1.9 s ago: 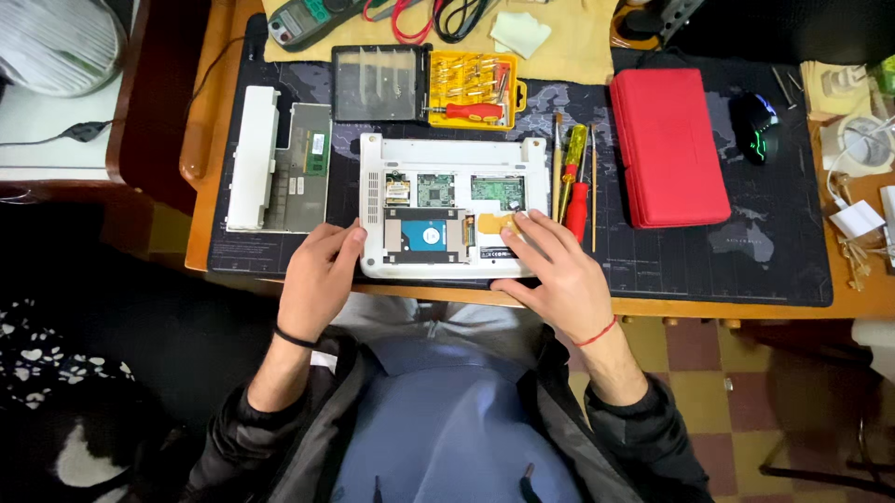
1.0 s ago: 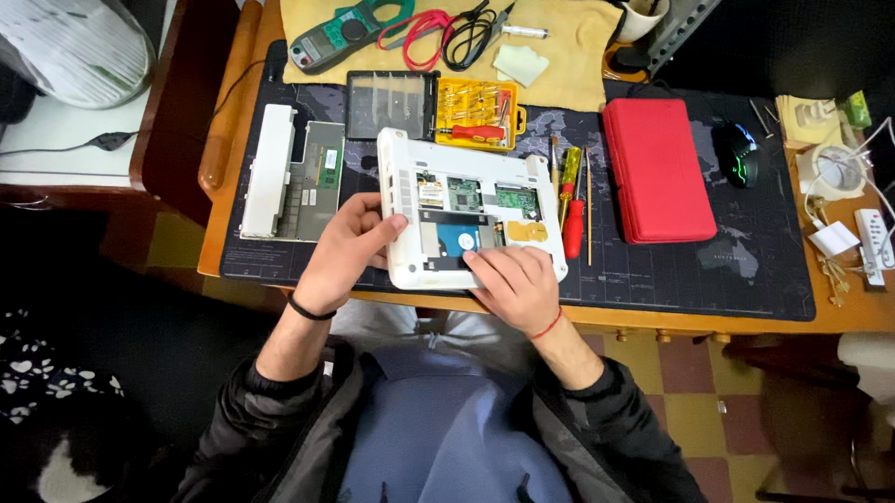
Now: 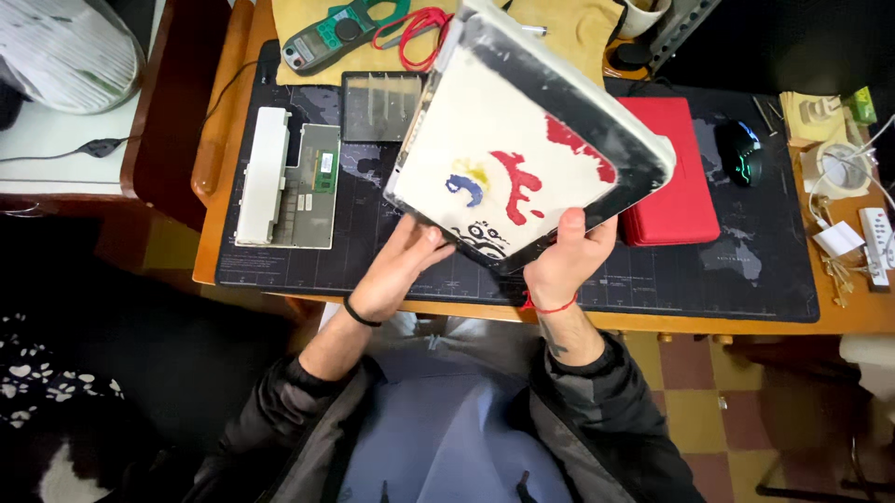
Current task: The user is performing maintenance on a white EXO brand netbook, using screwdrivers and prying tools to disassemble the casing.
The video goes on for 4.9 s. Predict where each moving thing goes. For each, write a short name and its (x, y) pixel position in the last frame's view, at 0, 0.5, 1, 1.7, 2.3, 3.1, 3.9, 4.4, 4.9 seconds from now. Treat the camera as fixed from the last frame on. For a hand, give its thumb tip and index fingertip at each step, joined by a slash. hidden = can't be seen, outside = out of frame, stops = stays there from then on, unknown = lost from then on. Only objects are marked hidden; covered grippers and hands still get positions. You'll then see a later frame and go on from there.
white EXO netbook: (520, 145) (466, 158) (454, 201) (459, 215) stops
red precision screwdriver with yellow markings: (472, 131) (472, 131) (472, 131) (472, 131) (472, 131) (472, 131) (468, 133) (469, 164) (449, 172)
left hand: (439, 226)/(430, 207) (386, 213)/(370, 189) (389, 184)/(370, 173) (399, 188)/(364, 178) (403, 194)/(373, 165) (396, 217)/(405, 204) (378, 200)/(394, 194) (407, 175)/(413, 155) (438, 181)/(438, 160)
right hand: (578, 199)/(588, 191) (574, 209)/(585, 183) (529, 242)/(544, 228) (523, 251)/(548, 253) (527, 248)/(555, 240) (514, 175)/(507, 170) (467, 143)/(472, 129) (469, 171)/(470, 164) (449, 180)/(443, 168)

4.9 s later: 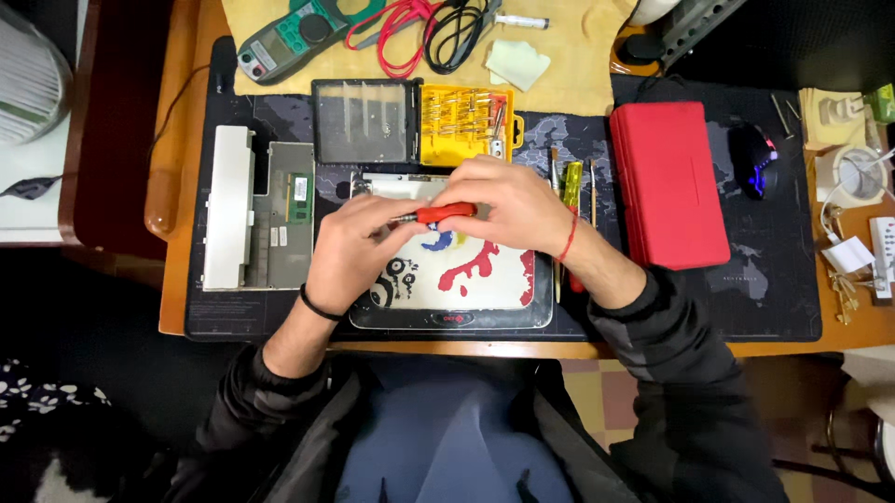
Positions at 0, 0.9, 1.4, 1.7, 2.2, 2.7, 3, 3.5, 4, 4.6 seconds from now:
red precision screwdriver with yellow markings: (439, 214) (427, 209) (419, 220) (374, 264) (337, 314) (339, 292) (391, 293) (497, 330) (496, 370) (490, 366)
small pale yellow cloth: (517, 64) (503, 61) (484, 131) (419, 187) (303, 245) stops
left hand: (427, 224)/(426, 201) (414, 227)/(414, 206) (407, 228)/(404, 209) (360, 267)/(359, 251) (332, 315)/(330, 299) (328, 296)/(326, 277) (387, 290)/(385, 269) (411, 332)/(405, 277) (405, 327)/(400, 279) (408, 324)/(398, 277)
right hand: (438, 222)/(432, 209) (511, 68)/(500, 40) (492, 133)/(491, 118) (435, 191)/(430, 172) (300, 241)/(307, 230) (341, 265)/(328, 253) (397, 311)/(386, 279) (488, 336)/(490, 316) (501, 369)/(497, 349) (493, 363)/(489, 344)

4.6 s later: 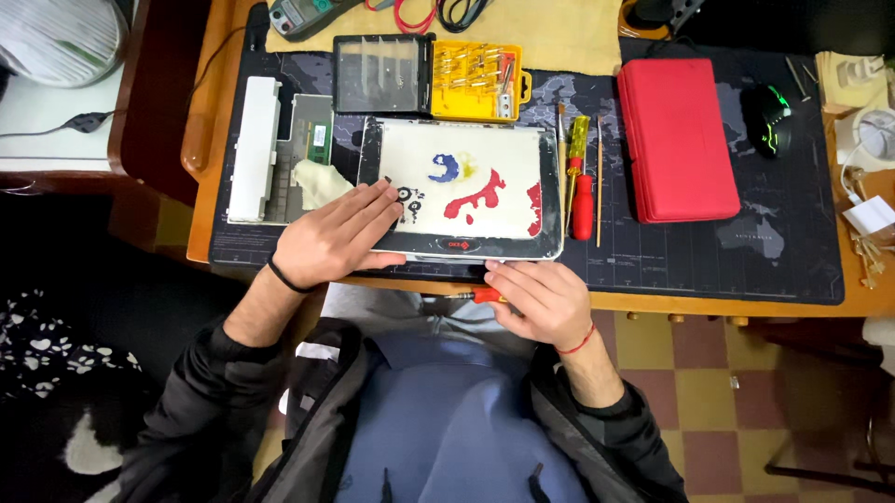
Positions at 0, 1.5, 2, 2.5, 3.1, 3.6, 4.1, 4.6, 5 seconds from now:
white EXO netbook: (459, 190) (463, 138) stops
red precision screwdriver with yellow markings: (484, 295) (509, 277) (510, 254) (528, 212) (542, 194) (533, 212) (523, 209) (491, 201) (449, 205)
left hand: (408, 254)/(399, 207) outside outside (370, 171)/(374, 154) (407, 191)/(407, 165) (425, 298)/(435, 205) (426, 274)/(434, 196) (427, 214)/(435, 192) (420, 183)/(414, 145)
right hand: (489, 297)/(485, 278) (506, 284)/(501, 271) (506, 265)/(503, 250) (521, 223)/(528, 199) (532, 204)/(543, 183) (514, 220)/(531, 197) (512, 215)/(520, 195) (484, 210)/(503, 198) (442, 223)/(464, 212)

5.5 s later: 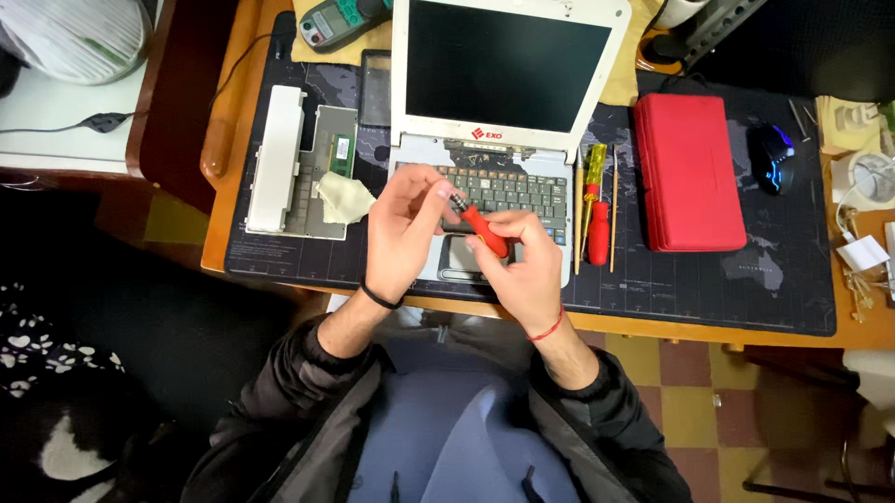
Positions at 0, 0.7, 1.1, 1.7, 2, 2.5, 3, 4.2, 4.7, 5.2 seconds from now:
red precision screwdriver with yellow markings: (478, 225) (484, 220) (487, 213) (407, 188) (332, 178) (371, 187) (380, 181) stops
small pale yellow cloth: (344, 198) (344, 198) (344, 198) (344, 198) (344, 198) (350, 198) (355, 198) (424, 196) (306, 195) (335, 201)
left hand: (444, 186)/(446, 185) (447, 186)/(452, 190) (453, 191)/(456, 185) (410, 175)/(400, 154) (335, 165)/(324, 146) (375, 181)/(359, 159) (355, 204)/(360, 184) (413, 217)/(419, 187) (311, 204)/(302, 190) (339, 212)/(333, 201)
right hand: (469, 239)/(492, 233) (478, 231)/(500, 227) (479, 227)/(502, 220) (468, 238)/(476, 212) (521, 242)/(518, 231) (527, 240)/(518, 236) (529, 238)/(519, 237) (440, 205)/(445, 198) (463, 214)/(448, 209) (504, 224)/(490, 219)

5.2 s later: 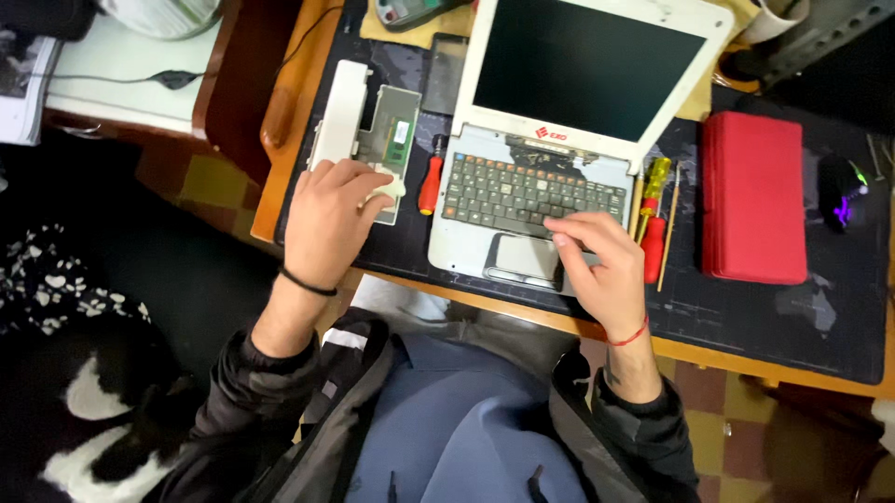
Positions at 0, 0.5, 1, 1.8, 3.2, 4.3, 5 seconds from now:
yellow-handled screwdriver: (652, 196) (652, 196) (652, 196) (656, 192) (718, 170) (601, 221) (664, 264)
left hand: (392, 198)/(388, 186) (469, 199)/(474, 180) (470, 191)/(476, 178) (446, 189)/(461, 185) (462, 193)/(469, 196) (521, 216)/(522, 211) (481, 191)/(488, 190)
right hand: (560, 231)/(548, 225) (615, 268)/(615, 257) (670, 285)/(664, 277) (664, 211)/(674, 159) (728, 177)/(770, 118) (607, 229)/(624, 209) (629, 248)/(636, 233)

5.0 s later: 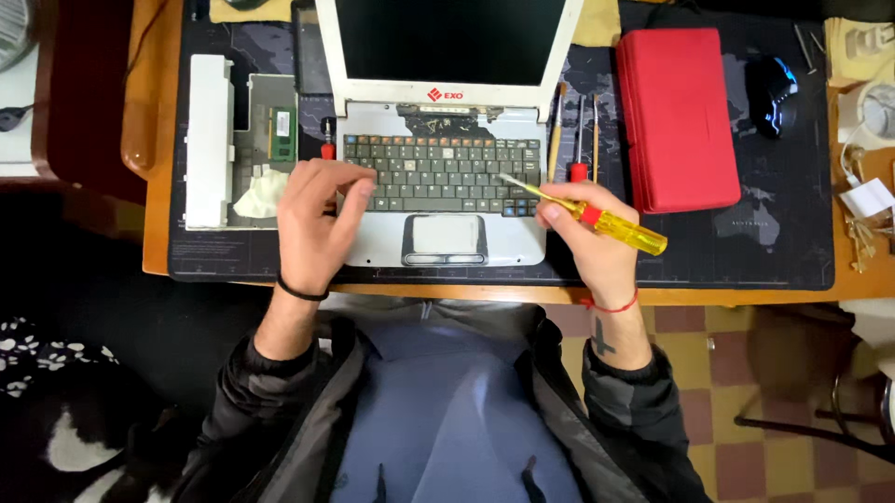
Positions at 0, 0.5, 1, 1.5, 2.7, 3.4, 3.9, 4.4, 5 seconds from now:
yellow-handled screwdriver: (587, 214) (543, 222) (489, 216) (456, 217) (429, 233) (439, 197) (428, 207) (441, 205) (436, 212)
left hand: (367, 178)/(375, 175) (363, 179)/(373, 170) (335, 185)/(344, 174) (356, 207)/(360, 175) (333, 201)/(348, 167) (359, 244)/(349, 239) (350, 237)/(343, 238) (348, 235)/(343, 236) (332, 220)/(337, 229)
right hand: (542, 207)/(547, 189) (498, 213)/(495, 203) (450, 210)/(447, 203) (427, 215)/(425, 213) (405, 227)/(400, 223) (406, 202)/(400, 196) (397, 213)/(390, 207) (404, 213)/(398, 206) (405, 219)/(397, 210)

